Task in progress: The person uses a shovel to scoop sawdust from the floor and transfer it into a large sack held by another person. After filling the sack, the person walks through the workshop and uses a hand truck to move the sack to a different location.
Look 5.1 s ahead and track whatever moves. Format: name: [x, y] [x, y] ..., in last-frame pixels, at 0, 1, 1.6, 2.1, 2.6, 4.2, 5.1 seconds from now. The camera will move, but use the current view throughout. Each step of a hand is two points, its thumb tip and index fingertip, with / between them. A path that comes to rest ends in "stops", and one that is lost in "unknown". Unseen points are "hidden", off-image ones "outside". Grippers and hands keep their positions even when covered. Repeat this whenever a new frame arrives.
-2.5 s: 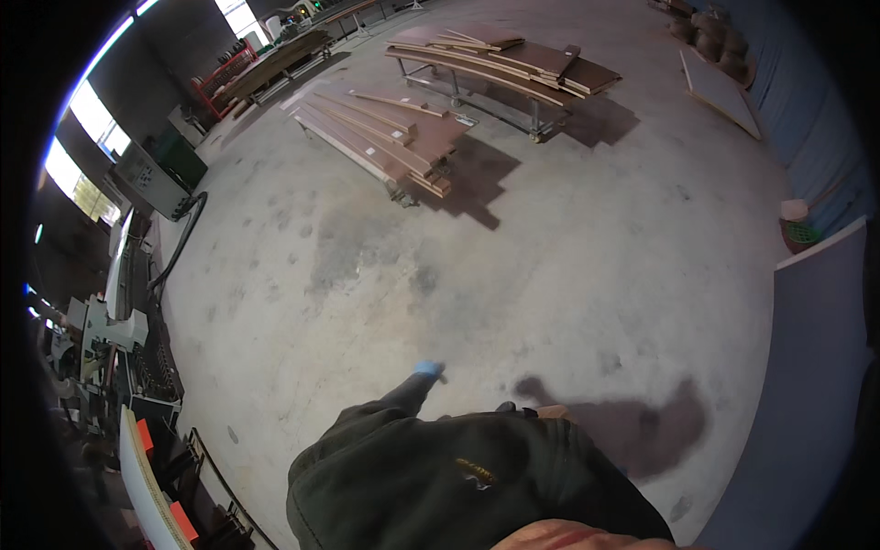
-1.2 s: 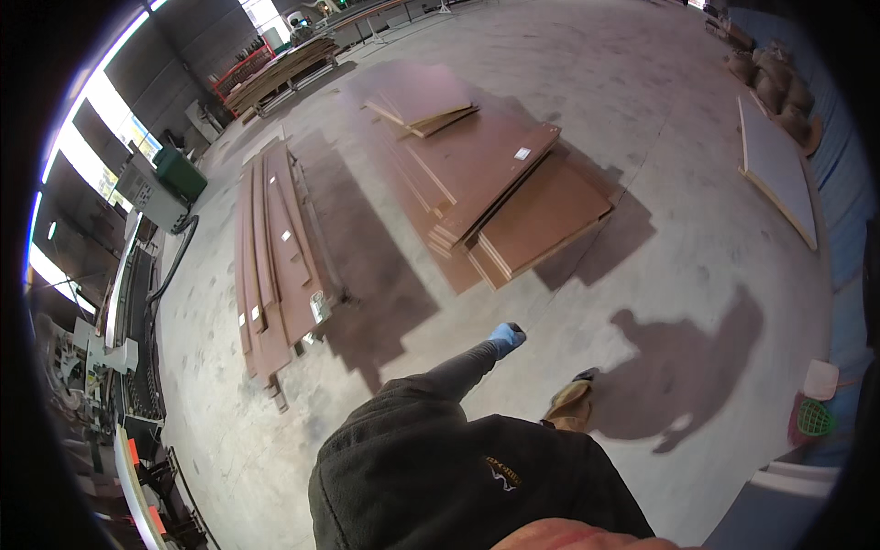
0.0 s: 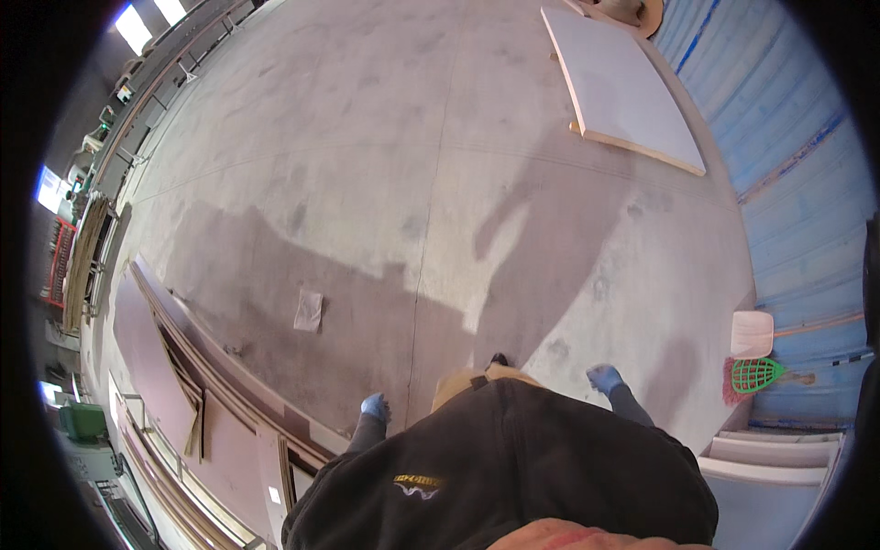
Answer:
left hand: [385, 390]/[387, 395] [411, 93]/[410, 96] [404, 53]/[403, 55] [414, 12]/[414, 13] [406, 4]/[404, 5] outside outside
right hand: [587, 374]/[590, 380] [541, 138]/[545, 149] [501, 42]/[504, 46] [497, 24]/[500, 28] outside outside outside

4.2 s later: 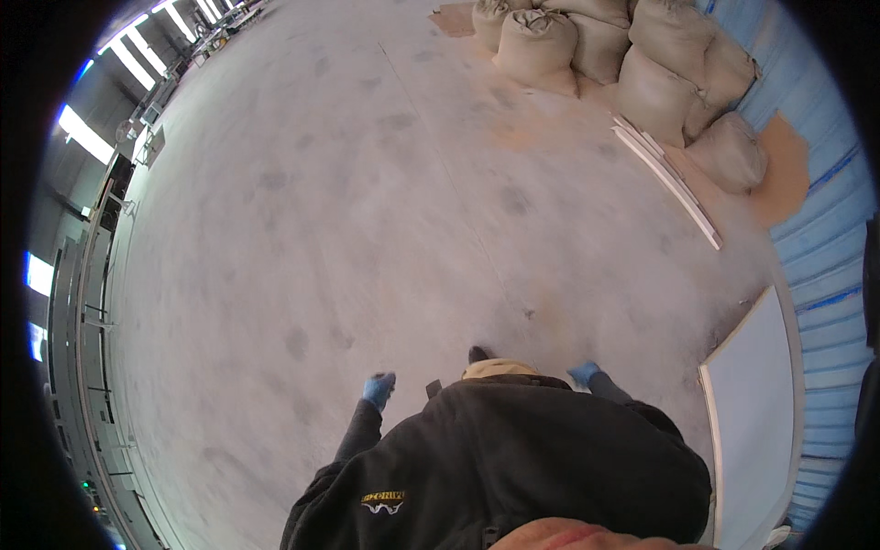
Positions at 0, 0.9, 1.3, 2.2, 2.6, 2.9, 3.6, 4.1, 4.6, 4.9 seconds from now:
platform hand truck with metal handle: hidden [583, 260] [583, 260] [583, 260] [583, 260] [583, 260] [583, 260] [583, 260] [583, 260] [433, 3]
large tied beige sack: hidden [670, 368] [670, 368] [670, 368] [670, 368] [670, 368] [670, 368] [670, 368] [670, 368] outside
left hand: [391, 371]/[391, 378] [323, 127]/[323, 130] [327, 103]/[326, 105] [398, 20]/[396, 23] [416, 9]/[414, 10] [424, 6]/[422, 7] [420, 9]/[419, 10] [420, 10]/[420, 13] outside outside
right hand: [567, 377]/[575, 379] [462, 181]/[464, 191] [432, 72]/[439, 78] [444, 37]/[448, 43] [426, 30]/[427, 36] [374, 42]/[369, 44] [373, 45]/[371, 48] [378, 42]/[375, 47] [414, 12]/[414, 24] [412, 18]/[414, 18]

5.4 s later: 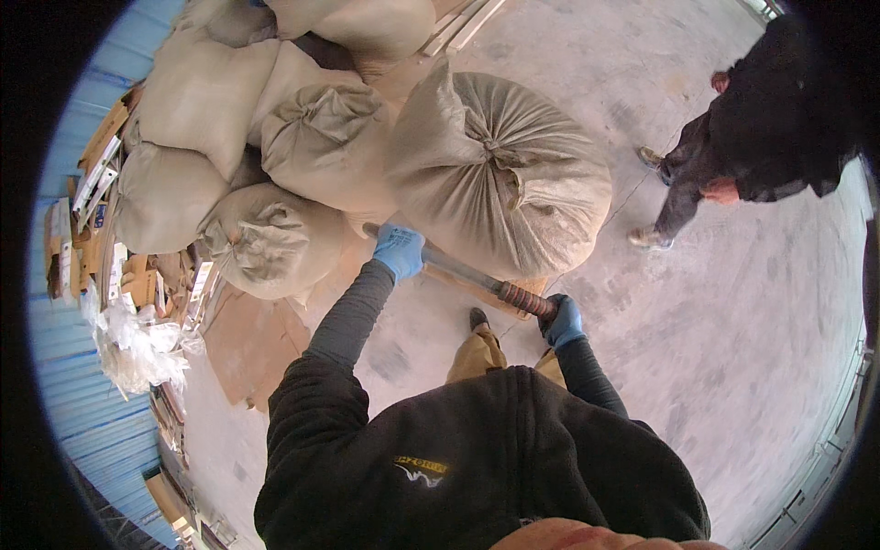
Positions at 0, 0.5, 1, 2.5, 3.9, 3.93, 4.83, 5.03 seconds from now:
platform hand truck with metal handle: [474, 279] [617, 308] [660, 251] [721, 69] [694, 33] [694, 33] [684, 37] [683, 37]
large tied beige sack: [498, 172] [621, 208] [639, 154] [664, 27] [592, 24] [591, 25] [575, 32] [575, 32]
left hand: [413, 260]/[412, 253] [484, 286]/[475, 276] [577, 273]/[564, 261] [658, 126]/[645, 117] [626, 129]/[617, 123] [627, 129]/[617, 123] [634, 125]/[626, 118] [631, 124]/[625, 118]
right hand: [550, 301]/[548, 305] [609, 288]/[608, 285] [664, 224]/[663, 224] [701, 72]/[692, 57] [650, 44]/[649, 37] stops

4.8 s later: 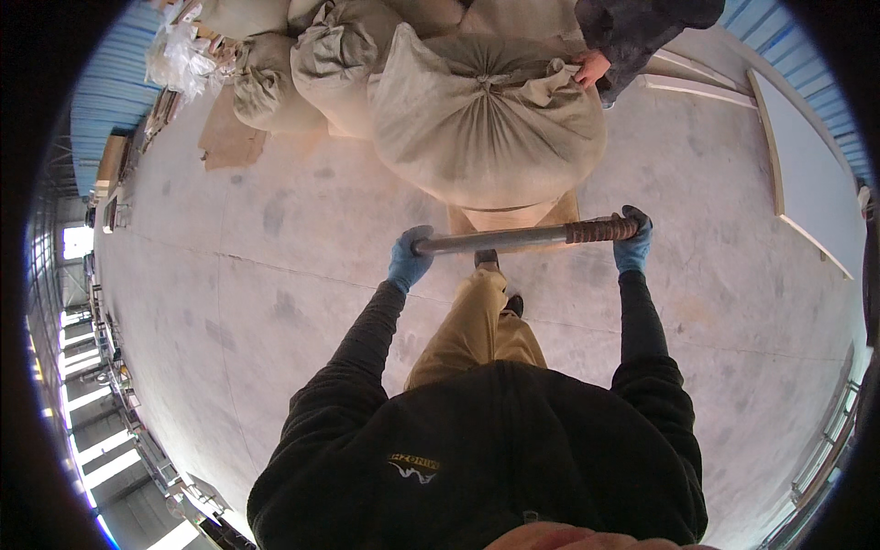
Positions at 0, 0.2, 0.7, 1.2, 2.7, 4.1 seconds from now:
platform hand truck with metal handle: [516, 231] [513, 230] [514, 232] [517, 226] [537, 190] [529, 212]
left hand: [432, 246]/[433, 234] [423, 242]/[426, 232] [421, 242]/[421, 230] [432, 248]/[433, 238] [461, 213]/[461, 208] [488, 216]/[484, 212]
right hand: [614, 217]/[628, 211] [615, 217]/[628, 211] [617, 218]/[629, 211] [616, 221]/[629, 216] [635, 213]/[645, 207] [581, 220]/[586, 214]

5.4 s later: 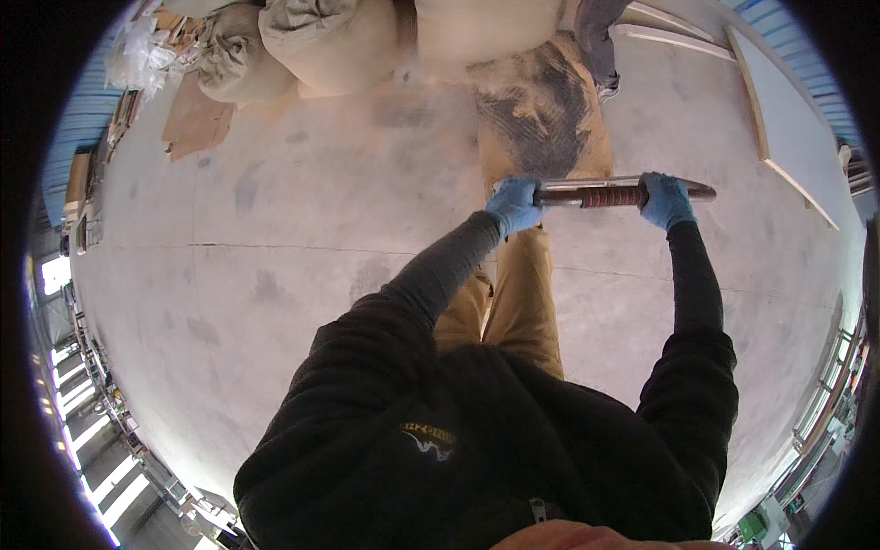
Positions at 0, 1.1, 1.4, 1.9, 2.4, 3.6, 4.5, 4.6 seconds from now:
platform hand truck with metal handle: [546, 137] [559, 110] [560, 78] [787, 161] [831, 140] [818, 89] [830, 103] hidden
left hand: [544, 203]/[535, 198] [582, 269]/[572, 254] [666, 310]/[653, 274] [783, 312]/[750, 270] [851, 239]/[840, 228] [831, 114]/[824, 110] [833, 110]/[831, 109] unknown
right hand: [643, 196]/[645, 189] [717, 205]/[715, 194] [769, 211]/[772, 166] outside/[678, 532] [790, 424]/[790, 412] [828, 288]/[825, 293] [841, 220]/[838, 222] [839, 235]/[836, 238]

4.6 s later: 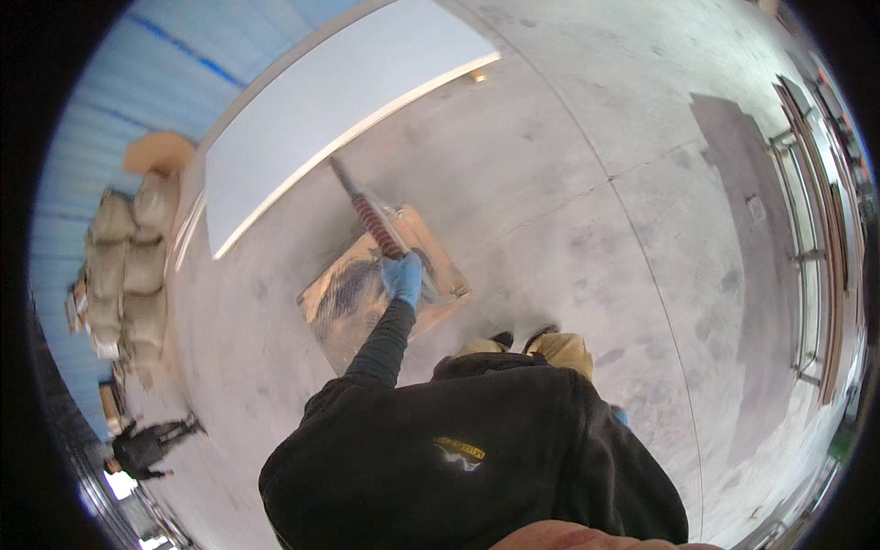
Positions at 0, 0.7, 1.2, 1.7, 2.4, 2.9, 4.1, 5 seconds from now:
platform hand truck with metal handle: [378, 285] [574, 96] [652, 45] [695, 22] [735, 17] [745, 16] [769, 21] [779, 23]
left hand: [411, 256]/[409, 256] [574, 77]/[573, 77] [639, 20]/[633, 22] [683, 4]/[683, 6] [727, 6]/[726, 6] [740, 6]/[737, 6] [765, 14]/[763, 13] unknown
right hand: [598, 406]/[599, 407] [726, 159]/[725, 159] [752, 187]/[750, 195] [761, 67]/[760, 69] [780, 81]/[781, 86] [787, 79]/[787, 82] [798, 73]/[798, 74] [798, 51]/[797, 53]

